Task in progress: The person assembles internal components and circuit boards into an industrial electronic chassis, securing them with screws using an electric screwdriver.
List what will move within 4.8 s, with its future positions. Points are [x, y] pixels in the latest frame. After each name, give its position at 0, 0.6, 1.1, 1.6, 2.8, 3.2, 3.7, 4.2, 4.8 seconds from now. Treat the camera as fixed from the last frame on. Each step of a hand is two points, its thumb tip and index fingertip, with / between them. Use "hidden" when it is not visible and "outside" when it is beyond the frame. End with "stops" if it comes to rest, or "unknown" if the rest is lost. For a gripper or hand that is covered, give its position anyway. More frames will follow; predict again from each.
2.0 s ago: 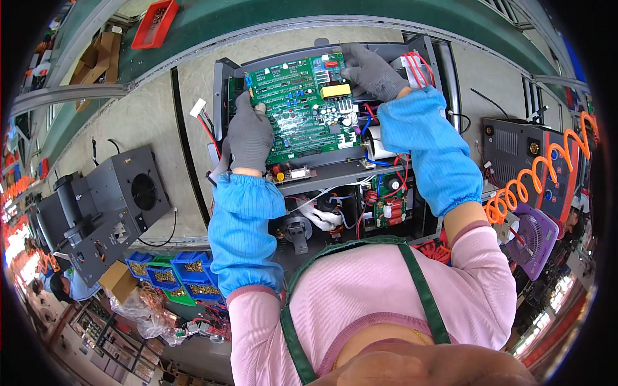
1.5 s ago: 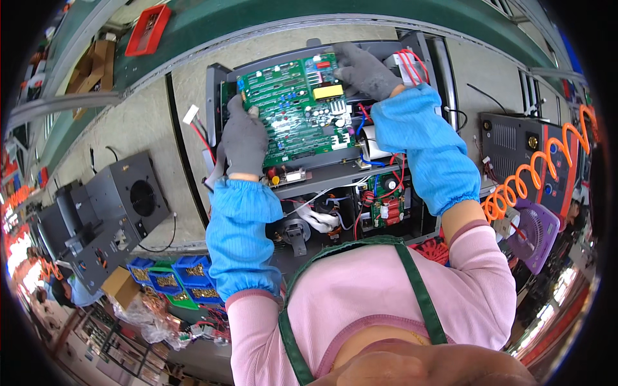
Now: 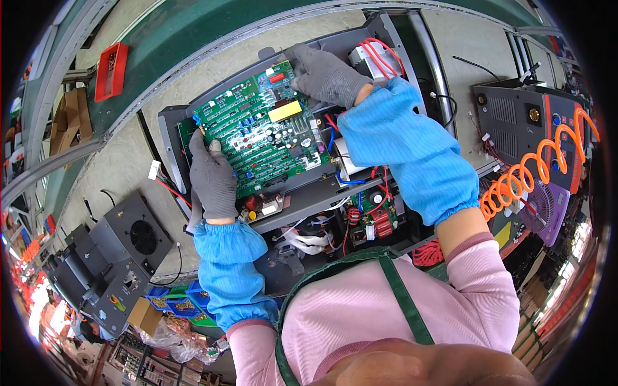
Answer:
green circuit board: [260, 130] [263, 130] [263, 129] [262, 127] [270, 119] [260, 133] stops
left hand: [214, 142]/[200, 129] [216, 142]/[201, 130] [216, 142]/[201, 131] [216, 141]/[203, 131] [227, 186]/[194, 176] [194, 297]/[185, 295] [166, 293]/[161, 291] [164, 293]/[164, 291] [165, 302]/[164, 296]
right hand: [293, 82]/[291, 61] [297, 83]/[292, 62] [296, 81]/[291, 59] [297, 82]/[293, 61] [309, 64]/[297, 47] [335, 23]/[324, 2] [432, 74]/[426, 54] [427, 129]/[417, 104] [427, 143]/[417, 121]

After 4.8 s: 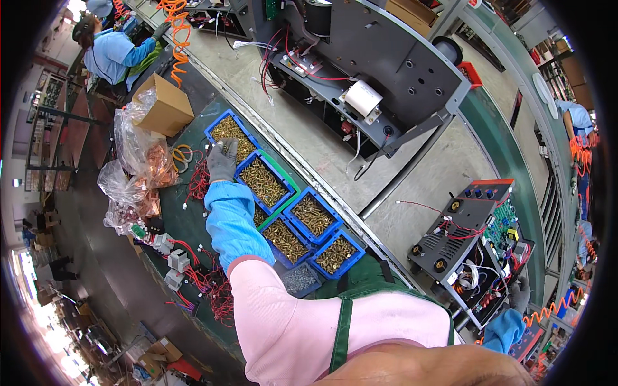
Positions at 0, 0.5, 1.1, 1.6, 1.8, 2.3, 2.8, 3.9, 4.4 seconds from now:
power screwdriver with orange coiled hose: hidden hidden hidden [437, 339] [459, 357] [534, 328] [550, 305] stops
left hand: [220, 143]/[225, 139] [246, 146]/[245, 136] [401, 155]/[405, 153] [499, 265]/[497, 262] [491, 308]/[489, 301] [495, 321]/[503, 314] [518, 266]/[519, 261] [513, 260]/[507, 267] [511, 259]/[505, 266]
right hand: [515, 286]/[518, 277] [505, 314]/[510, 310] [421, 344]/[423, 340] [435, 337]/[435, 338] [461, 358]/[463, 357] [529, 331]/[539, 313] [549, 299]/[546, 292] stops

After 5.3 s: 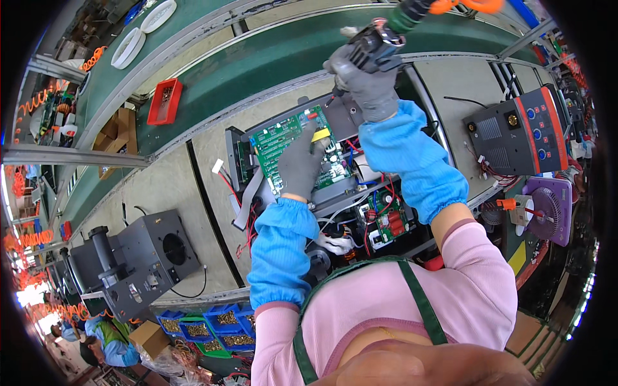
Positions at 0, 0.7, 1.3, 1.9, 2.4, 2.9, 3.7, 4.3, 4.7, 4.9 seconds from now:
power screwdriver with orange coiled hose: [375, 46] [325, 55] [311, 56] [410, 71] [429, 108] [442, 124] [430, 130] [377, 141] [384, 141] [388, 143]
handful of small brass screws: hidden hidden hidden [312, 169] [320, 204] hidden hidden hidden hidden hidden
left hand: [326, 143]/[313, 127] [325, 143]/[314, 125] [325, 142]/[315, 126] [292, 155]/[310, 143] [310, 189]/[317, 170] [314, 190]/[318, 180] [291, 192]/[277, 183] [287, 196]/[272, 183] stops
right hand: [337, 59]/[347, 31] [298, 77]/[300, 50] [290, 84]/[285, 62] [380, 87]/[362, 85] [409, 117]/[389, 109] [422, 129]/[404, 128] [392, 143]/[383, 142] [343, 169]/[345, 137] stops

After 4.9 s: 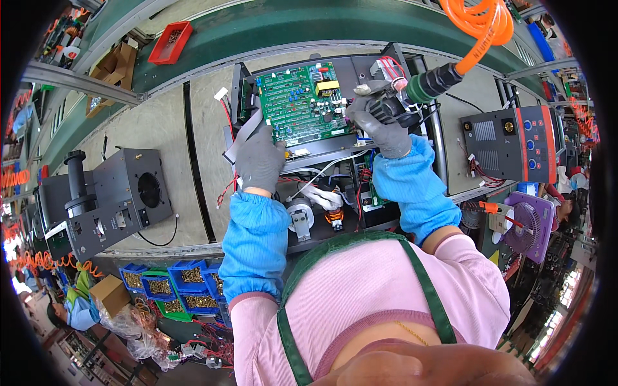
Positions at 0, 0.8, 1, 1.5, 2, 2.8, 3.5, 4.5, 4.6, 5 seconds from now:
power screwdriver with orange coiled hose: [400, 102] [384, 112] [377, 121] [381, 110] [379, 105] [316, 95] [286, 119] [296, 114] stops
left hand: [282, 143]/[270, 130] [263, 194]/[262, 153] [254, 195]/[262, 165] [263, 179]/[258, 176] [266, 178]/[260, 173] [271, 179]/[259, 170] stops
right hand: [353, 117]/[362, 86] [349, 121]/[338, 123] [350, 125]/[333, 126] [383, 117]/[346, 107] [372, 111]/[336, 106] [271, 121]/[274, 119] [258, 154]/[251, 119] [260, 145]/[258, 123] [259, 145]/[261, 129] [256, 145]/[256, 126]

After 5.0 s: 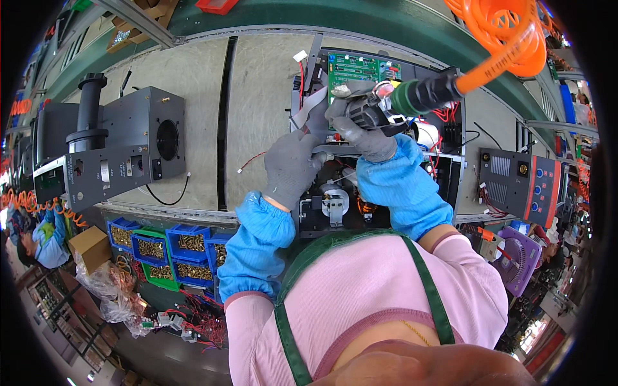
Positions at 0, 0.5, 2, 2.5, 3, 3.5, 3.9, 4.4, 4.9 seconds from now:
power screwdriver with orange coiled hose: [380, 107] [380, 110] [469, 57] [475, 58] [473, 59] [469, 57] [460, 32] [387, 4] outside
left hand: [321, 157]/[317, 144] [321, 156]/[316, 146] [286, 87]/[324, 73] [321, 96]/[327, 90] [322, 93]/[329, 90] [320, 90]/[330, 89] [313, 98]/[299, 85] [304, 113]/[296, 92] [302, 116]/[298, 91]
right hand: [330, 120]/[332, 101] [335, 121]/[339, 116] [469, 61]/[439, 45] [477, 62]/[455, 43] [474, 62]/[450, 44] [469, 58]/[446, 40] [436, 24]/[418, 20] [351, 7]/outside [328, 19]/[329, 2]

